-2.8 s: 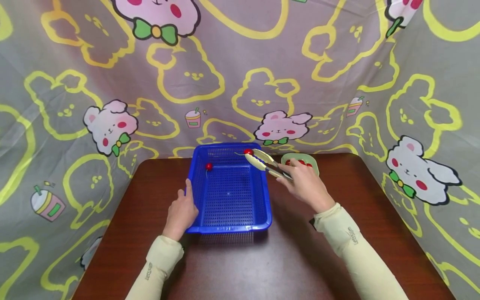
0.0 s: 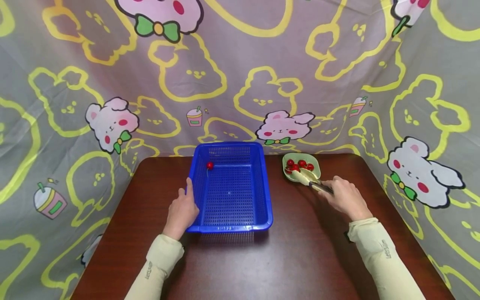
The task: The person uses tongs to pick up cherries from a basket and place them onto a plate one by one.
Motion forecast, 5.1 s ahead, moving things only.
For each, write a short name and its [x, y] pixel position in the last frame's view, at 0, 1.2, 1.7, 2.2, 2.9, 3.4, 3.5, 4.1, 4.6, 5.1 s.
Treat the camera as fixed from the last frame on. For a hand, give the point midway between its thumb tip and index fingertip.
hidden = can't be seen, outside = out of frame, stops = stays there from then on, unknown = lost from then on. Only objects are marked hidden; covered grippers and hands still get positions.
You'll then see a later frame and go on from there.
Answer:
cream-tipped metal tongs: [313, 182] [313, 182] [309, 167] [301, 167] [269, 164] [247, 163] [244, 163] [232, 165] [228, 167] [225, 170]
right hand: [320, 190] [320, 188] [317, 174] [308, 174] [278, 170] [253, 167] [249, 166] [237, 168] [232, 171] [229, 173]

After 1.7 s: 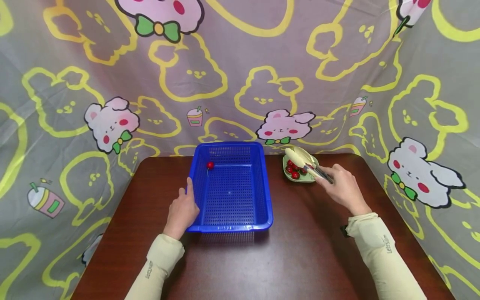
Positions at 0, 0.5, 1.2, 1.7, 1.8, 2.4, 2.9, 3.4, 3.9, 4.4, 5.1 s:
cream-tipped metal tongs: [309, 167] [301, 167] [270, 164] [247, 163] [244, 163] [233, 164] [228, 167] [225, 169] [224, 170] [223, 170] [227, 166]
right hand: [318, 174] [309, 174] [278, 170] [253, 167] [250, 166] [237, 167] [232, 171] [229, 173] [226, 173] [226, 173] [230, 171]

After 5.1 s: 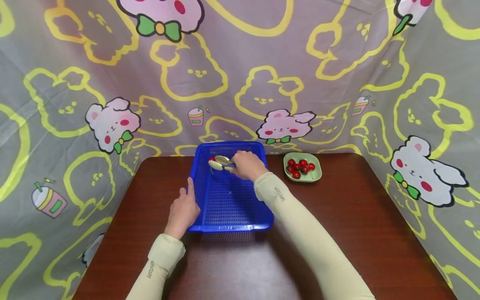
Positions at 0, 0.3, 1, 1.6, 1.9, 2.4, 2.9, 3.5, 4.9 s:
cream-tipped metal tongs: [228, 165] [230, 164] [244, 166] [258, 168] [265, 167] [286, 167] [305, 169] [320, 177] [325, 183]
red cherry: [212, 159] [214, 157] [223, 155] [236, 155] [242, 155] [262, 151] [281, 152] [300, 162] [304, 175]
right hand: [232, 170] [234, 168] [249, 169] [265, 173] [272, 174] [293, 174] [312, 177] [327, 185] [331, 191]

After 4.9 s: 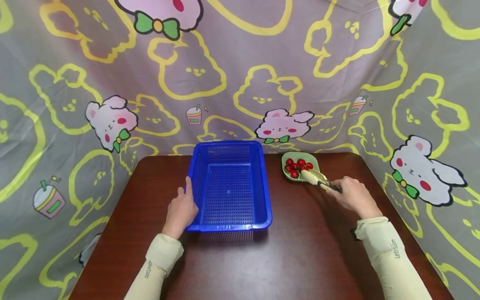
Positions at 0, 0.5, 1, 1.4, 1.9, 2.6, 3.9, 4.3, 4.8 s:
cream-tipped metal tongs: [323, 182] [322, 183] [323, 177] [313, 174] [310, 173] [314, 178] [311, 199] [311, 203] [311, 207]
right hand: [329, 190] [328, 190] [329, 184] [321, 180] [318, 180] [323, 185] [320, 203] [320, 207] [319, 211]

